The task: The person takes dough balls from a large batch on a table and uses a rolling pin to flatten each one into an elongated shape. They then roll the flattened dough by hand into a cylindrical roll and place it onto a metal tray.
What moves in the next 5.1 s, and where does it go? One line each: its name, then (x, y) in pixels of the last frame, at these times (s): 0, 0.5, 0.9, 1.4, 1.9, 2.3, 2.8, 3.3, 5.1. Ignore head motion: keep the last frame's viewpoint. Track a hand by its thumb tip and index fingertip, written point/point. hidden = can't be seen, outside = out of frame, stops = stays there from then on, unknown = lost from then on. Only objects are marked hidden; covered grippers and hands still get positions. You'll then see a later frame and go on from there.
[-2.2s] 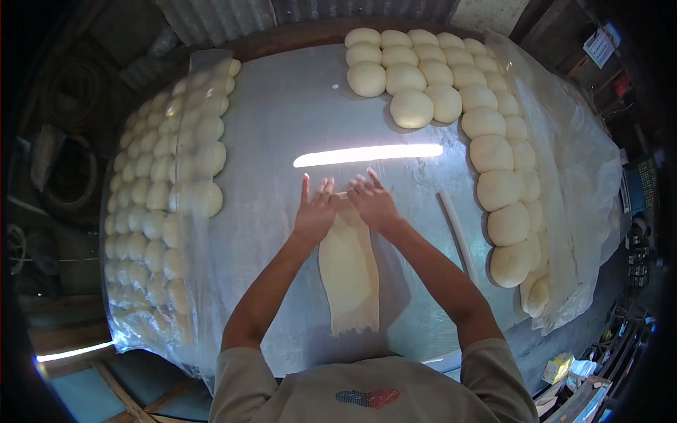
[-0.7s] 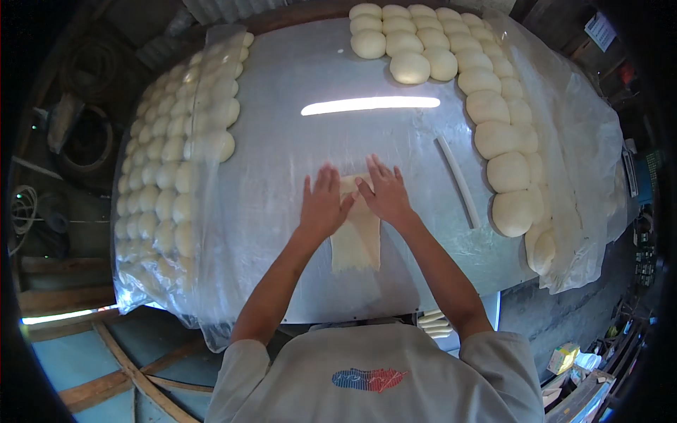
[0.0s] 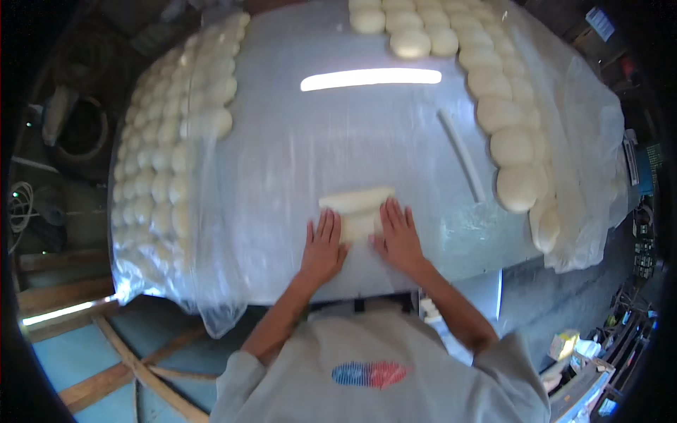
pale dough piece: (358, 205) (363, 227) (358, 228) (358, 254) (362, 207) (348, 183) (354, 199) (346, 229) (351, 233)
left hand: (348, 246)/(335, 215) (346, 259)/(327, 229) (337, 274)/(322, 243) (340, 266)/(341, 236) (344, 256)/(338, 229) (371, 159)/(354, 134) (337, 196)/(328, 169) (362, 212)/(354, 189) (322, 233)/(308, 206)
right hand: (374, 226)/(386, 199) (374, 262)/(389, 232) (390, 231)/(400, 201) (380, 266)/(373, 237) (376, 238)/(374, 208) (349, 151)/(349, 125) (371, 184)/(373, 160) (358, 206)/(360, 184) (373, 236)/(388, 205)

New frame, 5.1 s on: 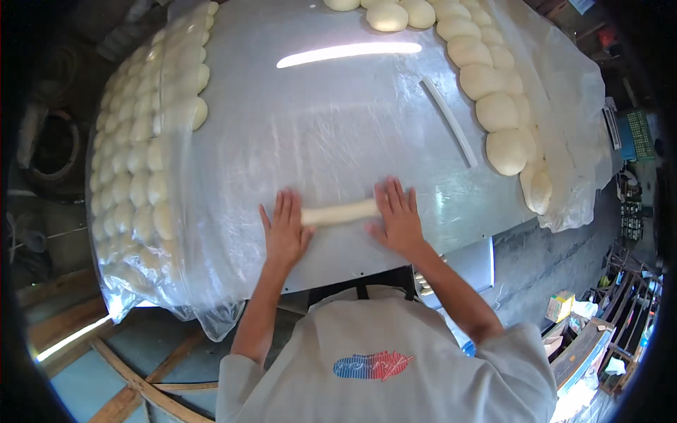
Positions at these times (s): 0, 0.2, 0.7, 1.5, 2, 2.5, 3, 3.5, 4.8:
pale dough piece: (340, 214) (333, 186) (322, 192) (487, 310) (451, 300) (451, 300) hidden hidden hidden
pale dough piece: (342, 3) (342, 3) (342, 3) (342, 3) (342, 3) (342, 3) (342, 3) outside (336, 142)
left hand: (311, 215)/(293, 189) (295, 182)/(275, 161) (298, 200)/(292, 189) (391, 236)/(380, 213) (386, 235)/(377, 212) (396, 245)/(389, 221) (283, 202)/(259, 189) (296, 196)/(268, 183) (319, 198)/(299, 178)
right hand: (366, 212)/(377, 178) (362, 178)/(381, 146) (375, 211)/(365, 191) (493, 324)/(498, 320) (376, 315)/(374, 313) (471, 287)/(476, 279) (352, 81)/(363, 55) outside (430, 113)/(446, 101)

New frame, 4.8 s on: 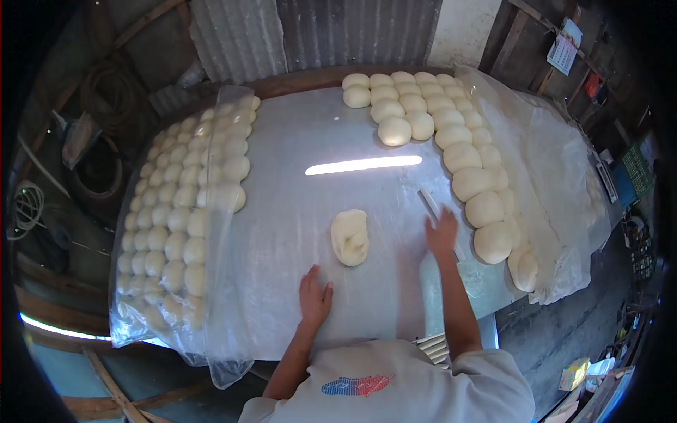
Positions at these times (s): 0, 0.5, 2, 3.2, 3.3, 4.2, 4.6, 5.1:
pale dough piece: (350, 237) (350, 237) (350, 237) (350, 237) (350, 237) (342, 266) (346, 266) (348, 265)
white rolling pin: (439, 221) (353, 234) (347, 215) (343, 305) (339, 313) (435, 211) (429, 214) (429, 214)
left hand: (331, 286)/(316, 268) (328, 227)/(313, 208) (338, 204)/(320, 188) (333, 313)/(313, 292) (332, 325)/(312, 304) (344, 190)/(334, 177) (339, 187)/(337, 187) (312, 231)/(315, 225)
right hand: (426, 218)/(440, 206) (376, 249)/(379, 232) (360, 207)/(370, 183) (355, 306)/(368, 279) (356, 318)/(368, 292) (423, 227)/(429, 212) (352, 190)/(355, 186) (384, 209)/(375, 201)

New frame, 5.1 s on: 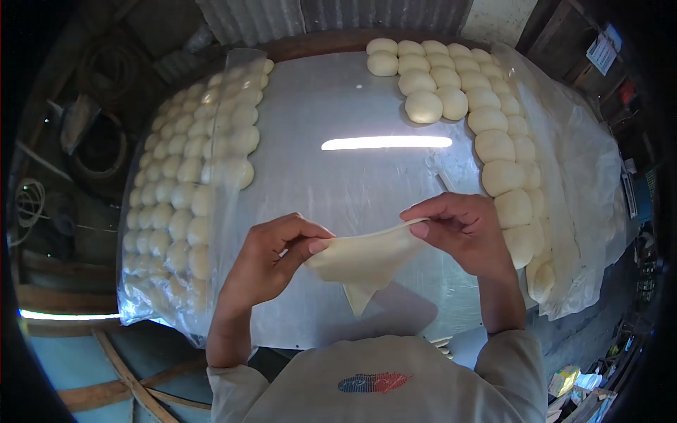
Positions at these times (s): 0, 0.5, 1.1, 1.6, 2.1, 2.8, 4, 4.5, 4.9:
pale dough piece: (363, 259) (356, 166) (368, 197) (370, 213) (373, 214) (378, 216) (370, 228) (365, 249) (362, 262)
left hand: (323, 245)/(327, 236) (299, 102)/(296, 109) (348, 273)/(351, 268) (356, 312)/(352, 294) (349, 321)/(347, 306) (344, 319)/(346, 307) (332, 311)/(338, 303) (361, 167)/(357, 159) (361, 171)/(363, 169)
right hand: (414, 229)/(404, 216) (420, 104)/(411, 91) (400, 269)/(391, 261) (380, 317)/(391, 299) (360, 314)/(368, 294) (353, 319)/(366, 295) (366, 326)/(381, 303) (381, 192)/(385, 177) (381, 175)/(379, 170)

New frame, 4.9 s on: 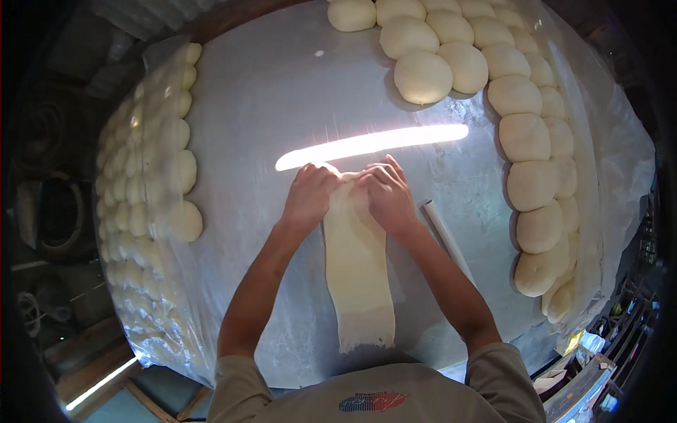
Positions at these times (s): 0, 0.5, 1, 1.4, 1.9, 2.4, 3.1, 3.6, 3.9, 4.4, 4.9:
pale dough piece: (359, 259) (359, 263) (360, 268) (361, 272) (361, 275) (359, 276) (360, 289) (362, 294) (356, 297) (363, 317) (366, 344)
left hand: (337, 187)/(339, 183) (332, 175)/(334, 165) (333, 193)/(336, 181) (333, 228)/(340, 209) (335, 250)/(335, 230) (358, 271)/(337, 238) (357, 318)/(332, 282) (360, 330)/(335, 303) (352, 312)/(329, 285) (355, 335)/(331, 313) (358, 355)/(335, 326)
right hand: (365, 189)/(361, 185) (364, 168)/(361, 162) (365, 184)/(365, 177) (376, 220)/(370, 208) (378, 240)/(375, 224) (365, 260)/(373, 228) (377, 299)/(385, 272) (382, 315)/(395, 289) (368, 308)/(384, 276) (378, 323)/(394, 294) (381, 344)/(393, 319)

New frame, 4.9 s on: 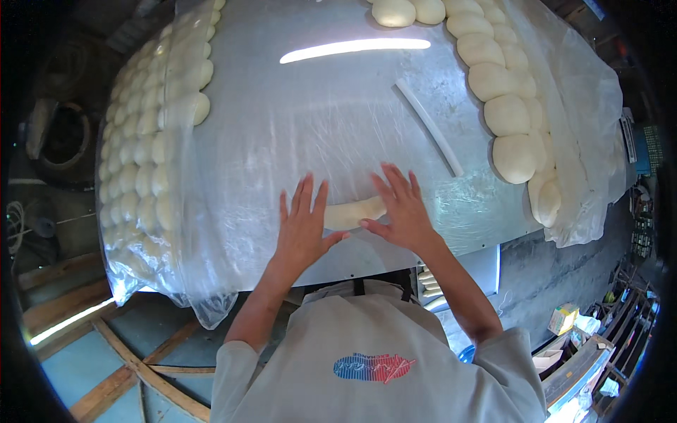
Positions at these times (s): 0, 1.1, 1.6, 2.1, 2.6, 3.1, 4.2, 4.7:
pale dough piece: (350, 214) (344, 137) (342, 148) (350, 172) (347, 154) (349, 181) hidden (497, 342)
left hand: (342, 231)/(318, 190) (353, 119)/(339, 95) (325, 153)/(306, 127) (358, 177)/(339, 148) (333, 130)/(312, 107) (320, 226)/(297, 198) (354, 219)/(342, 187) (377, 240)/(374, 215)
right hand: (365, 217)/(375, 178) (334, 119)/(336, 94) (353, 163)/(355, 133) (338, 181)/(338, 151) (341, 141)/(347, 120) (361, 207)/(369, 171) (426, 263)/(433, 244) (486, 353)/(493, 346)

